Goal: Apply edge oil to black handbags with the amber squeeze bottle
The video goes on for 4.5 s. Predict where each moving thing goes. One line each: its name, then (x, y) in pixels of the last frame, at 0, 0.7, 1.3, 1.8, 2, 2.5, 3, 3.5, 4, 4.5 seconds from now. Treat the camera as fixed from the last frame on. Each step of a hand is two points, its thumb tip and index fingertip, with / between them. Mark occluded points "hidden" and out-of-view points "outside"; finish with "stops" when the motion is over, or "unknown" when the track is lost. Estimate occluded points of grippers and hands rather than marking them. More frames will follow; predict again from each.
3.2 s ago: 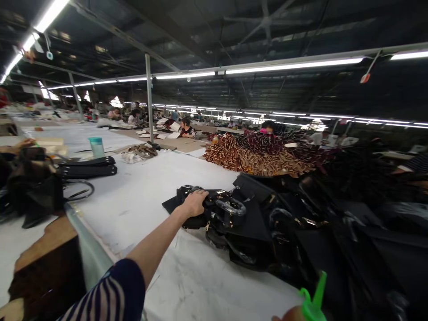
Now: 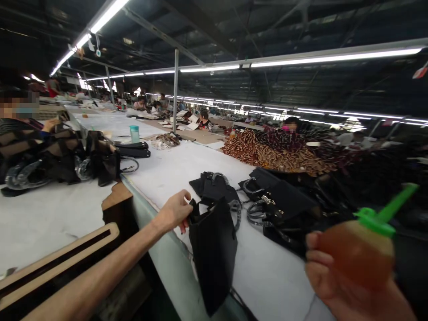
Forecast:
amber squeeze bottle with green nozzle: hidden (341, 260) (337, 261) (288, 205) (269, 195) (269, 195) (262, 193) (262, 196) (256, 197) (268, 212)
black handbag with plastic-wrapped handles: (214, 250) (214, 232) (214, 238) (214, 240) (215, 239) (217, 238) (193, 249) (205, 246) (204, 239) (214, 243)
left hand: (189, 207)/(193, 200) (197, 210)/(196, 184) (188, 248)/(191, 237) (194, 259)/(194, 237) (189, 252)/(192, 236) (219, 226)/(217, 230) (135, 273)/(136, 263) (208, 232)/(208, 241) (209, 221)/(189, 210) (209, 211)/(207, 213)

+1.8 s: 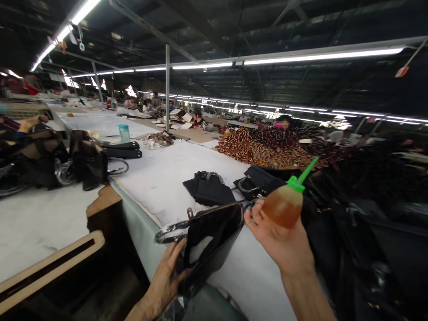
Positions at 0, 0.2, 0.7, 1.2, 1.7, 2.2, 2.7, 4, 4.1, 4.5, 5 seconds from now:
amber squeeze bottle with green nozzle: (284, 205) (263, 195) (264, 195) (256, 193) (257, 196) (250, 198) (263, 213) (256, 295) (256, 303) (248, 303) (243, 313)
black handbag with plastic-wrapped handles: (207, 245) (208, 244) (211, 244) (183, 260) (197, 255) (197, 245) (207, 249) outside outside outside outside
left hand: (187, 266)/(187, 241) (181, 259)/(185, 241) (212, 230)/(211, 235) (117, 291)/(119, 278) (200, 238)/(200, 248) (202, 225)/(181, 213) (202, 213)/(200, 215) (158, 315)/outside (156, 320)/outside outside outside
right hand: (285, 202)/(272, 198) (274, 190)/(257, 190) (274, 189)/(256, 191) (270, 186)/(250, 188) (273, 187)/(251, 188) (264, 187)/(243, 190) (272, 200)/(253, 201) unknown

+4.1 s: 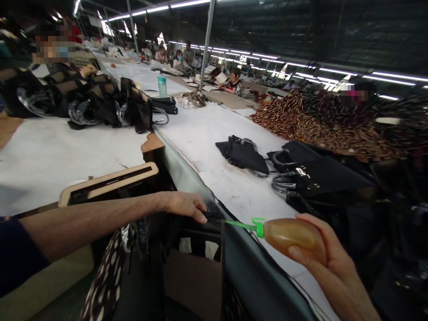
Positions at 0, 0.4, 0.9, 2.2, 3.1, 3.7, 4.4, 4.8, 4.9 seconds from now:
amber squeeze bottle with green nozzle: (292, 238) (283, 236) (276, 240) (275, 240) (272, 257) (273, 284) (292, 223) (288, 203) (289, 203)
black handbag with plastic-wrapped handles: (182, 267) (174, 271) (173, 272) (171, 274) (168, 282) (167, 286) (209, 186) (220, 175) (216, 180)
left hand: (205, 223)/(204, 227) (201, 226)/(199, 230) (200, 226)/(199, 230) (200, 227)/(197, 230) (201, 226)/(195, 229) (202, 227)/(198, 231) (233, 161)/(228, 165) (241, 157)/(236, 159) (240, 162)/(236, 163)
right hand: (289, 245)/(297, 218) (280, 242)/(287, 217) (274, 243)/(279, 221) (274, 242)/(277, 223) (271, 259)/(272, 237) (270, 290)/(268, 258) (298, 220)/(284, 215) (291, 201)/(286, 199) (291, 200)/(287, 197)

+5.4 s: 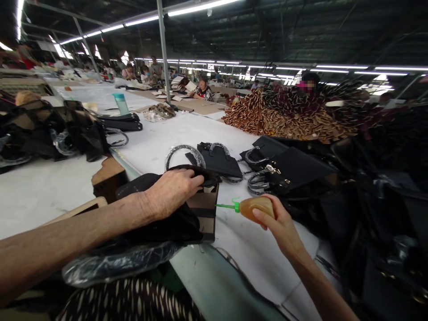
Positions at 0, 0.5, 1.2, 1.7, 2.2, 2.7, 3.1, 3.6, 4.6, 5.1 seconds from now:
amber squeeze bottle with green nozzle: (255, 209) (250, 214) (251, 218) (252, 227) (256, 232) (258, 242) (262, 255) (267, 274) (280, 317) outside
black handbag with plastic-wrapped handles: (171, 214) (169, 229) (166, 247) (165, 270) (163, 283) (160, 288) (160, 292) stops
left hand: (198, 188)/(195, 188) (200, 196)/(197, 196) (199, 212)/(198, 208) (195, 232)/(197, 225) (191, 248)/(197, 232) (192, 256)/(197, 238) (191, 258)/(196, 241) (192, 260)/(195, 243) (192, 260)/(195, 245) (191, 259)/(195, 241)
right hand: (255, 208)/(260, 198) (246, 216)/(253, 200) (247, 221)/(253, 206) (250, 231)/(254, 212) (253, 235)/(257, 217) (256, 244)/(258, 225) (260, 257)/(262, 234) (264, 276)/(266, 248) (275, 320)/(272, 275) (282, 320)/(272, 313)

